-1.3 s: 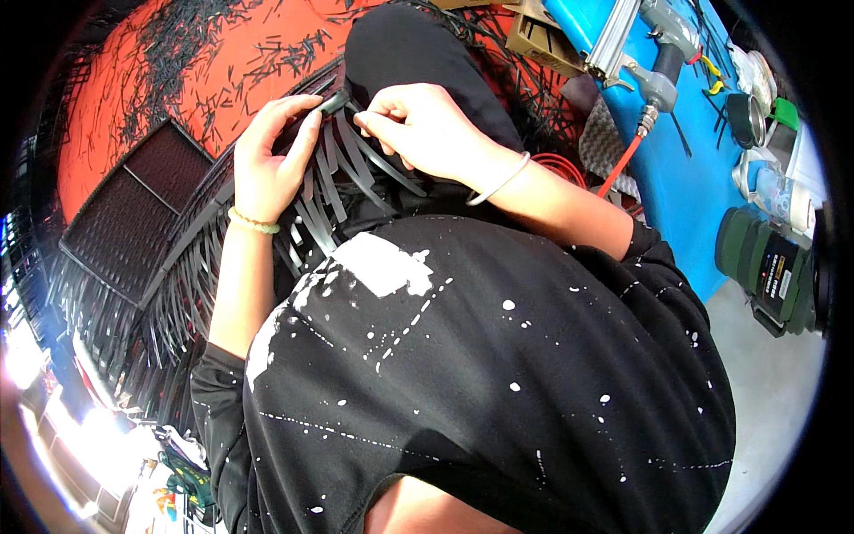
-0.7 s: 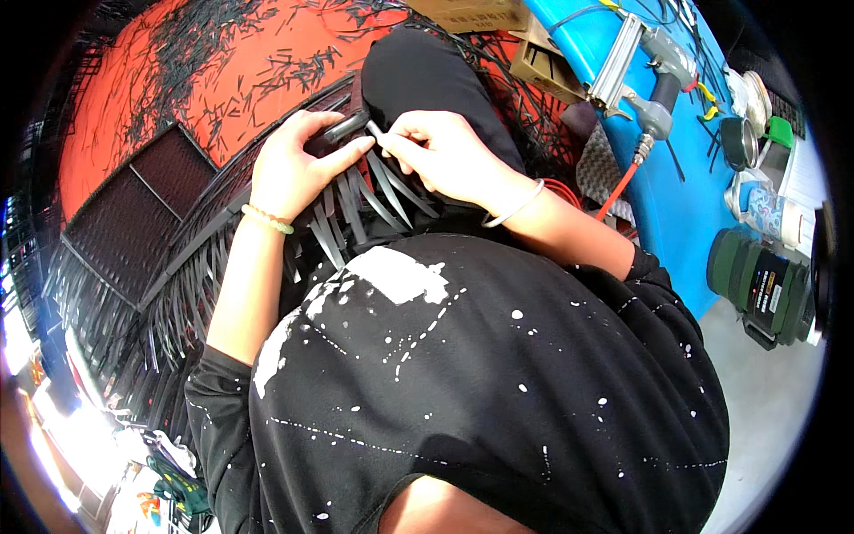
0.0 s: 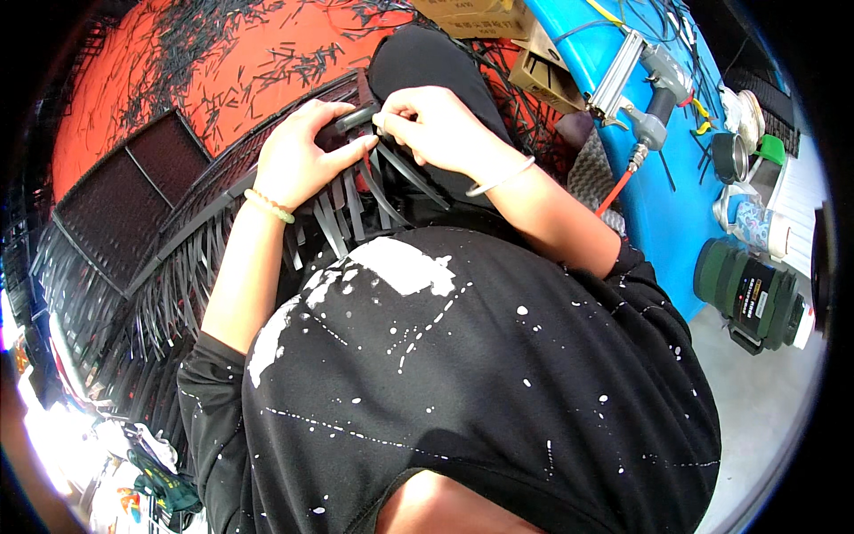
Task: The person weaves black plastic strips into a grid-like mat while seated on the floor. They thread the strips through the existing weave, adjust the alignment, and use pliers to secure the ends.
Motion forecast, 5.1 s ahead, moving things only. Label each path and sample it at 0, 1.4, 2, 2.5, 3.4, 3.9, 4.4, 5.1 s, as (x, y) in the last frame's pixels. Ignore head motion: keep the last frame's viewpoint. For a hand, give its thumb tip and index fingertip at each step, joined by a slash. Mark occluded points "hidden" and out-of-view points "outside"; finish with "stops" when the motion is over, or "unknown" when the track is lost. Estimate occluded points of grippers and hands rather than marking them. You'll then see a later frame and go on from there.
black woven wicker panel: (227, 180) (215, 182) stops
black plastic strip: (374, 120) (349, 91) (365, 95) (366, 97) (370, 93) (359, 93) stops
left hand: (366, 143)/(348, 109) (328, 73)/(346, 76) (353, 90)/(362, 80) (358, 92)/(363, 93) (356, 81)/(365, 78) (346, 85)/(352, 71) (346, 88)/(350, 73) (348, 92)/(355, 85)
right hand: (376, 124)/(383, 134) (383, 122)/(380, 103) stops

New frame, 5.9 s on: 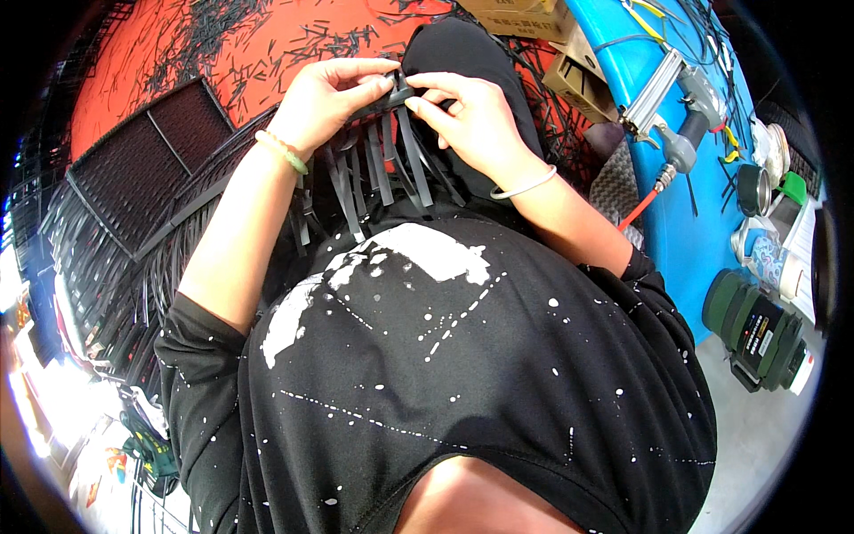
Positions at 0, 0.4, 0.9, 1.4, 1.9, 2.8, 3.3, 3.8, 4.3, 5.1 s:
black woven wicker panel: (233, 158) (234, 156) (232, 159) (240, 158) (237, 159) (251, 151) (248, 148) (246, 142) (234, 162) (215, 171)
black plastic strip: (398, 80) (399, 85) (395, 85) (391, 94) (386, 109) (400, 75) (415, 88) (407, 91) (399, 111) (370, 131)
left hand: (388, 85)/(395, 68) (383, 95)/(392, 82) (375, 93)/(395, 85) (382, 92)/(392, 100) (377, 74)/(401, 96) (398, 103)/(404, 100) (402, 90)/(413, 94) (399, 85)/(409, 95) (405, 83)/(408, 100) (360, 130)/(347, 88)
right hand: (411, 107)/(410, 89) (413, 106)/(411, 86) (412, 109)/(414, 80) (410, 137)/(398, 111) (402, 138)/(394, 125) (391, 54)/(401, 53) (409, 123)/(412, 94) (409, 124)/(406, 97) (414, 137)/(415, 119) (399, 176)/(399, 156)

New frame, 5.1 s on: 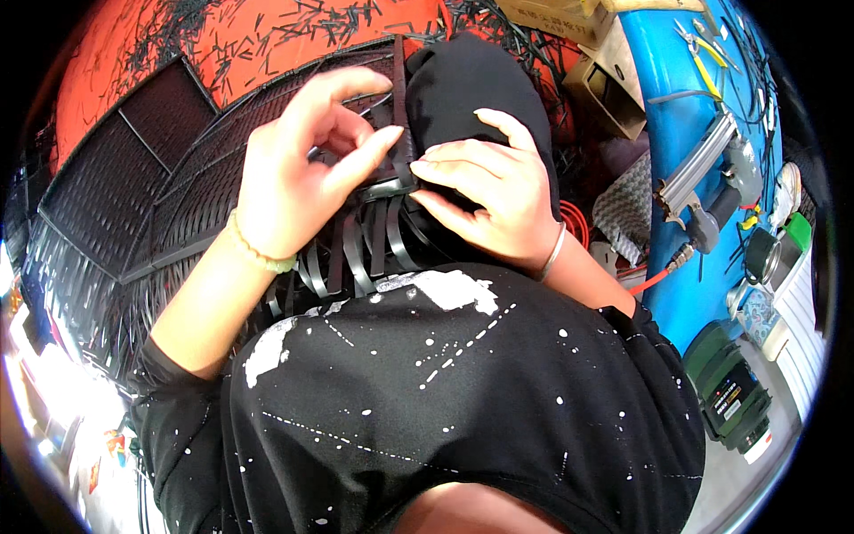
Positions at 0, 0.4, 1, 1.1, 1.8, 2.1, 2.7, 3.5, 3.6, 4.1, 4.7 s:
black woven wicker panel: (220, 167) (236, 150) (269, 123) (274, 115) (280, 103) (274, 105) (268, 108) (274, 117) (271, 120) (217, 178) (244, 162)
black plastic strip: (399, 144) (394, 142) (398, 155) (397, 155) (402, 166) (403, 160) (406, 163) (411, 165) (412, 167) hidden hidden
left hand: (388, 140)/(380, 91) (371, 158)/(396, 133) (370, 157)/(391, 137) (369, 158)/(387, 140) (377, 161)/(396, 149) (382, 157)/(402, 142) (384, 157)/(404, 141) (385, 179)/(406, 152) (388, 179)/(408, 154) (353, 191)/(337, 163) (387, 161)/(365, 149)
right hand: (421, 194)/(425, 174) (426, 193)/(426, 172) (421, 187)/(423, 164) (419, 184)/(424, 163) (425, 182)/(431, 165) (426, 185)/(430, 163) (427, 186)/(433, 168) (426, 182)/(432, 167) (428, 183)/(432, 168) (427, 186)/(409, 164) (456, 158)/(444, 136)

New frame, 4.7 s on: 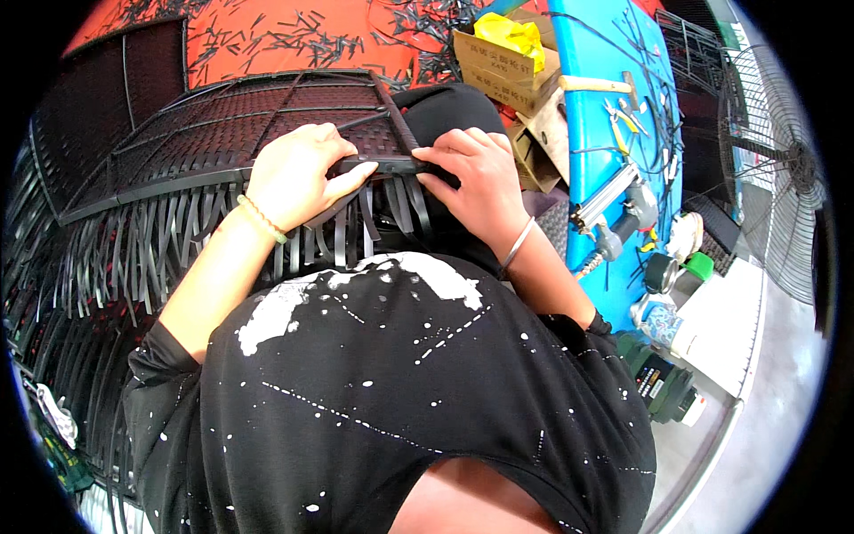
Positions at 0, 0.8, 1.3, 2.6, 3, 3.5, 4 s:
black woven wicker panel: (220, 140) (219, 128) (216, 122) (252, 119) (243, 120) (231, 124) (229, 123)
black plastic strip: hidden (429, 147) (427, 135) (436, 134) (429, 136) (425, 182) (419, 177)
left hand: (366, 171)/(342, 158) (380, 146)/(357, 135) (393, 149)/(361, 136) (383, 156)/(360, 141) (383, 156)/(359, 140) (390, 158)/(360, 141) (390, 158)/(360, 142)
right hand: (425, 178)/(420, 157) (444, 138)/(433, 154) (433, 157)/(427, 176) (445, 113)/(457, 92) (437, 133)/(431, 123) (433, 204)/(428, 195) (428, 198)/(429, 194)

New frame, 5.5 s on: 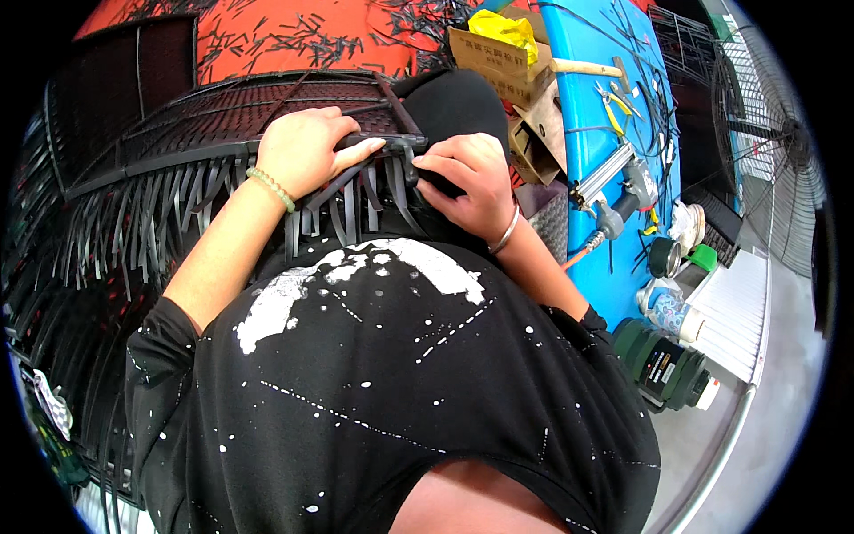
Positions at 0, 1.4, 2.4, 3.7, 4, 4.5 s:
black woven wicker panel: (219, 123) (243, 115) (267, 100) (283, 95) stops
black plastic strip: (410, 160) (397, 109) (383, 125) (339, 151) (332, 158) (336, 161)
left hand: (375, 147)/(345, 135) (411, 77)/(407, 76) (372, 116)/(392, 102) (348, 160)/(357, 155) (342, 169)/(356, 158) (347, 169)/(365, 155)
right hand: (424, 181)/(422, 164) (401, 162)/(407, 134) (403, 168)/(413, 145) (394, 185)/(404, 169) stops

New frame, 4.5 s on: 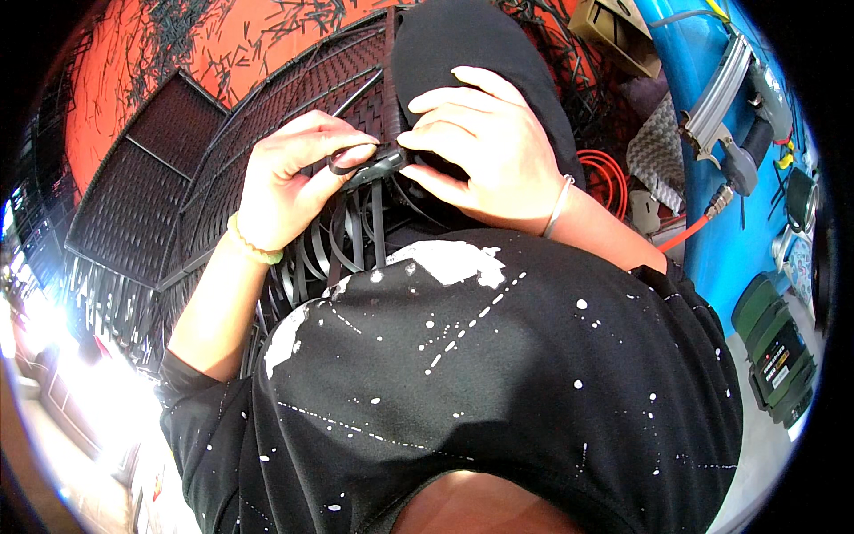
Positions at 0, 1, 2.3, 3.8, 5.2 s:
black woven wicker panel: (237, 154) (235, 149) (233, 133) (233, 141) (218, 151)
black plastic strip: (340, 162) (374, 151) (386, 143) (351, 94) (385, 41)
left hand: (359, 162)/(371, 140) (367, 152)/(385, 129) (360, 145)/(379, 129) (363, 113)/(371, 104) (392, 67)/(411, 68)
right hand: (415, 169)/(418, 143) (418, 163)/(422, 140) (408, 163)/(412, 137) (409, 123)/(410, 103) unknown

